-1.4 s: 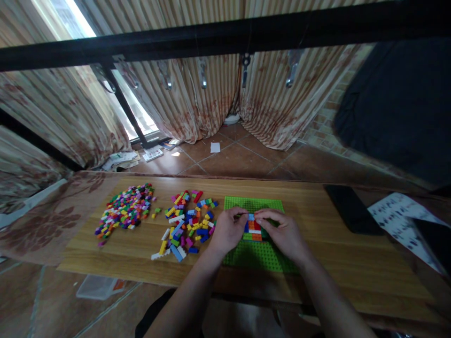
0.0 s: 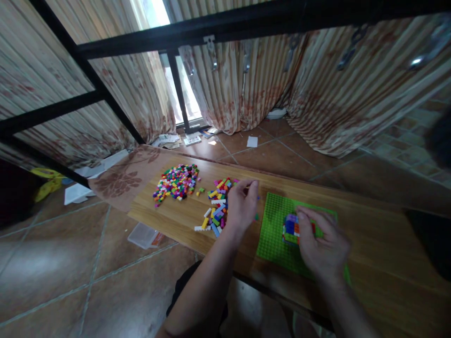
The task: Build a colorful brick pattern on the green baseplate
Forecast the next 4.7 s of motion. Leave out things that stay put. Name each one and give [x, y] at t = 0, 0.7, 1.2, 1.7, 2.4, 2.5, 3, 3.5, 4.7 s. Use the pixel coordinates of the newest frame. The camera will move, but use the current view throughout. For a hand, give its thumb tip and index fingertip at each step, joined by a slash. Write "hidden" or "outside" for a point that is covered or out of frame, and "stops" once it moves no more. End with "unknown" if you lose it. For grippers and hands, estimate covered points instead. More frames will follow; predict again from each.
small lime green brick: hidden hidden hidden hidden [239, 197] [250, 192] [276, 196] hidden [334, 216]
light purple brick: hidden hidden hidden hidden hidden hidden [266, 195] [276, 200] [258, 194]
left hand: [256, 181]/[262, 186] [185, 167]/[186, 168] [184, 167]/[186, 168] [187, 169]/[189, 168] [228, 179]/[231, 180] [242, 188]/[245, 187] [272, 201]/[273, 194] [288, 210]/[286, 196] [265, 199]/[266, 195]
right hand: [298, 217]/[293, 211] [233, 226]/[227, 221] [224, 216]/[216, 210] [221, 226]/[207, 219] [242, 204]/[241, 194] [252, 201]/[254, 188] [276, 201]/[276, 193] [285, 206]/[283, 198] [326, 220]/[326, 211]

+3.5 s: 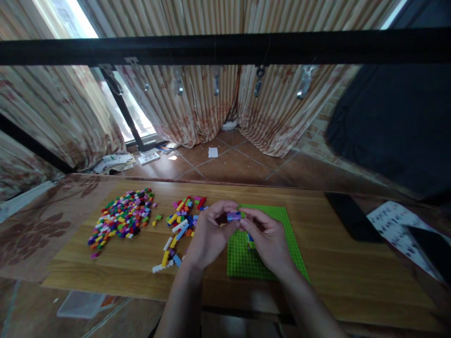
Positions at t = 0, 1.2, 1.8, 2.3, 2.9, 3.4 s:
small lime green brick: hidden [283, 217] [279, 219] [279, 221] [287, 219] [216, 255]
light purple brick: [233, 216] [218, 212] [206, 220] hidden hidden hidden
left hand: [245, 224]/[241, 210] [225, 216]/[226, 210] [209, 223]/[214, 218] [196, 227]/[206, 215] [188, 212]/[194, 203] [201, 230]/[206, 226]
right hand: [242, 220]/[239, 212] [278, 223]/[277, 213] [278, 229]/[275, 215] [274, 227]/[274, 218] [280, 223]/[284, 216] [216, 261]/[206, 256]

